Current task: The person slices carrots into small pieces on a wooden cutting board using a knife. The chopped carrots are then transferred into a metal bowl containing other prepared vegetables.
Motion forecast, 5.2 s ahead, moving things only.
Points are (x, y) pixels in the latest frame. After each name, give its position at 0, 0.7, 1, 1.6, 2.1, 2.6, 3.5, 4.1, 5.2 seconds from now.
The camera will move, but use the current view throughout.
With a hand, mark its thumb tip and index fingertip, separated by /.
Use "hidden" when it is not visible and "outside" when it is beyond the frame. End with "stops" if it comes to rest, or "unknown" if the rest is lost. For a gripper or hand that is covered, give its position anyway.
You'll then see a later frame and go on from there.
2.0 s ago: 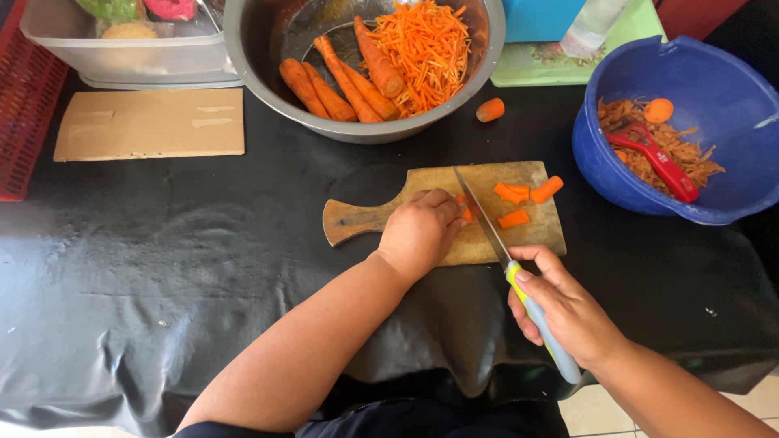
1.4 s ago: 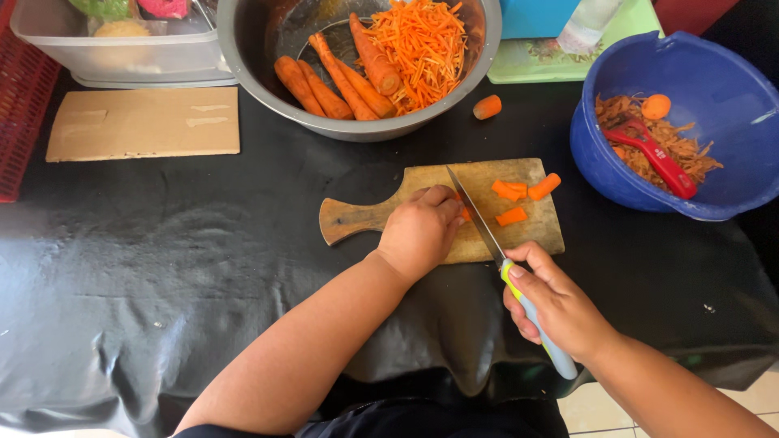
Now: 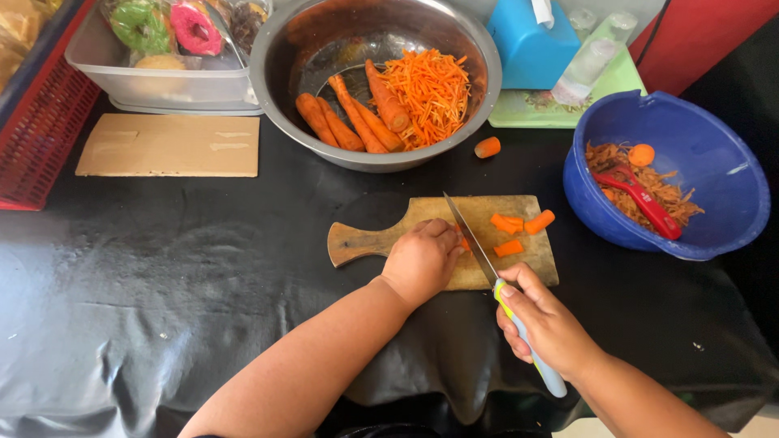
right hand: (505, 289)/(491, 287) (498, 284)/(487, 283) (504, 284)/(491, 281) (492, 281)/(481, 281) (502, 288)/(494, 293) (500, 291)/(490, 294) (505, 293)/(496, 292) (488, 281)/(484, 286) (502, 299)/(493, 302)

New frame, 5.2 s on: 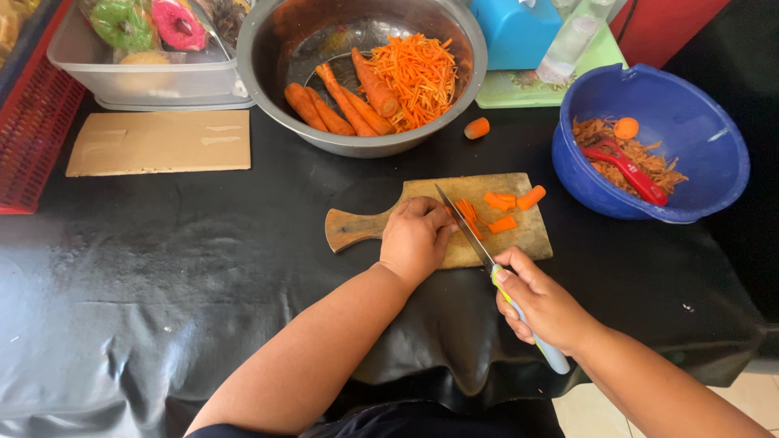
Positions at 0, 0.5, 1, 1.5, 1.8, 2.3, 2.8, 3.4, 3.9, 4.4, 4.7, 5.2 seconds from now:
knife with blue and green handle: (495, 269) (481, 249) (497, 265) (491, 267) (487, 261) (482, 251) (500, 261) (492, 267) (491, 266) (495, 268) (509, 270) (500, 287)
left hand: (451, 227)/(450, 222) (451, 227)/(452, 221) (449, 228)/(450, 223) (449, 228)/(450, 223) (449, 228)/(448, 223) (448, 229)/(446, 223) (449, 227)/(448, 223) (446, 227)/(446, 224) (446, 226)/(445, 222) (448, 226)/(444, 225) (443, 212)/(441, 204) (502, 225)/(506, 212)
right hand: (496, 274)/(488, 277) (479, 252)/(475, 258) (498, 270)/(490, 273) (490, 273)/(481, 275) (487, 269)/(481, 270) (481, 255)/(478, 260) (501, 261)/(495, 267) (494, 271)/(488, 277) (491, 270)/(487, 277) (497, 271)/(489, 279) (515, 272)/(505, 275) (504, 278)/(496, 286)

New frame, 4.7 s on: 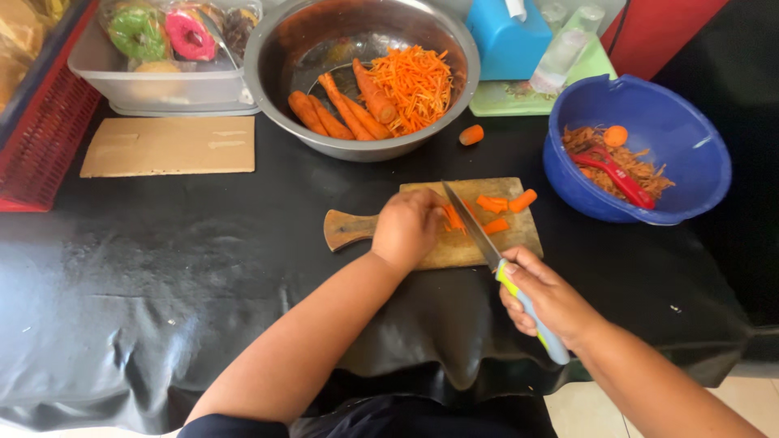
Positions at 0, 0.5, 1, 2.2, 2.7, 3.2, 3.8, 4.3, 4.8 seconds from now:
knife with blue and green handle: (502, 266) (493, 283) (505, 272) (489, 266) (484, 253) (478, 254) (482, 257) (472, 247) (479, 256)
flat carrot piece: (494, 226) (507, 222) (510, 180) (447, 226) (447, 224) (446, 223) (443, 223) hidden hidden
left hand: (439, 211)/(437, 204) (496, 224)/(500, 212) (503, 186)/(515, 174) (448, 230)/(445, 220) (450, 232)/(444, 222) (447, 231)/(444, 222) stops
right hand: (508, 268)/(498, 272) (497, 274)/(489, 283) (507, 269)/(498, 271) (494, 270)/(474, 250) (487, 256)/(469, 240) (483, 258)/(464, 243) (487, 260)/(468, 243) (476, 248)/(459, 237) (484, 260)/(466, 244)

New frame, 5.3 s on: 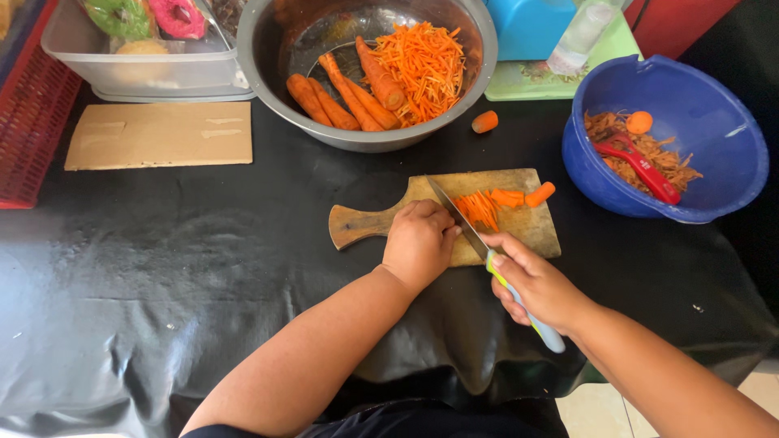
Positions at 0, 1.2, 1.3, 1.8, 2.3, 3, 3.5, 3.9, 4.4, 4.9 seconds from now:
knife with blue and green handle: (491, 257) (509, 260) (508, 260) (512, 271) (494, 273) (508, 261) stops
stack of carrot slices: (508, 197) (508, 197) (508, 197) (509, 193) (520, 151) (448, 201) (445, 212) (452, 216) (455, 216) (460, 212)
left hand: (456, 230)/(456, 225) (464, 237)/(477, 214) (467, 238)/(477, 215) (496, 197)/(495, 187) (517, 164)/(520, 149) (448, 206)/(449, 192) (439, 224)/(450, 197) (443, 215)/(453, 205) (455, 227)/(462, 199) (458, 227)/(454, 216)
right hand: (497, 259)/(476, 243) (502, 276)/(499, 225) (502, 280)/(499, 227) (508, 289)/(504, 237) (501, 272)/(481, 268) (517, 263)/(498, 256) (511, 265)/(492, 259) (512, 264)/(493, 257) (513, 263)/(495, 258) (512, 264)/(492, 253)

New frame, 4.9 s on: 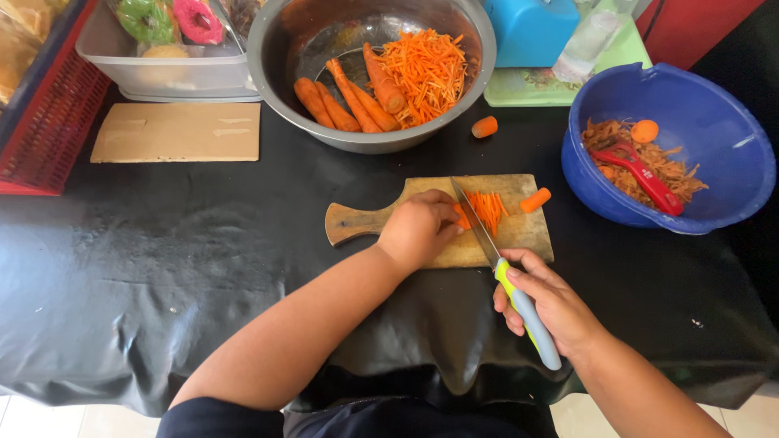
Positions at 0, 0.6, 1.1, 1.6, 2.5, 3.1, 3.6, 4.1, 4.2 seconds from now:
knife with blue and green handle: (502, 266) (501, 267) (498, 268) (487, 253) (489, 253) (499, 263) (491, 250) (495, 261) (490, 258)
right hand: (511, 270)/(493, 258) (510, 272)/(494, 263) (503, 271)/(485, 244) (491, 256)/(474, 228) (494, 256)/(476, 230) (506, 266)/(484, 238) (497, 252)/(479, 227) (502, 264)/(483, 238) (497, 261)/(477, 234)

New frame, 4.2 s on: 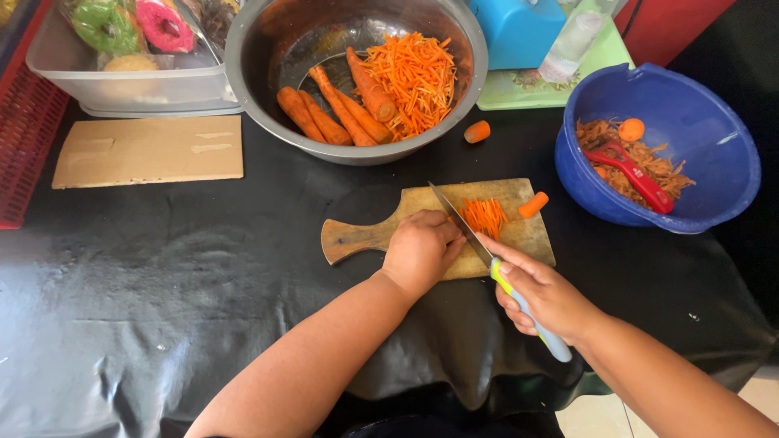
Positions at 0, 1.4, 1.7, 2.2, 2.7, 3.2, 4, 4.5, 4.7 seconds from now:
knife with blue and green handle: (495, 265) (497, 271) (484, 256) (499, 266) (495, 269) (493, 253) (513, 261) (567, 246) (573, 249)
left hand: (461, 241)/(457, 238) (456, 240)/(450, 240) (458, 240)/(452, 240) (453, 242)/(445, 237) (454, 238)/(450, 235) (458, 235)/(451, 238) (482, 237)/(506, 199) (463, 237)/(514, 214) (458, 230)/(500, 212)
right hand: (503, 268)/(479, 242) (503, 274)/(480, 248) (490, 258)/(470, 233) (506, 271)/(483, 242) (502, 272)/(478, 245) (501, 255)/(480, 225) (509, 278)/(506, 241) (578, 253)/(559, 238) (584, 258)/(564, 241)

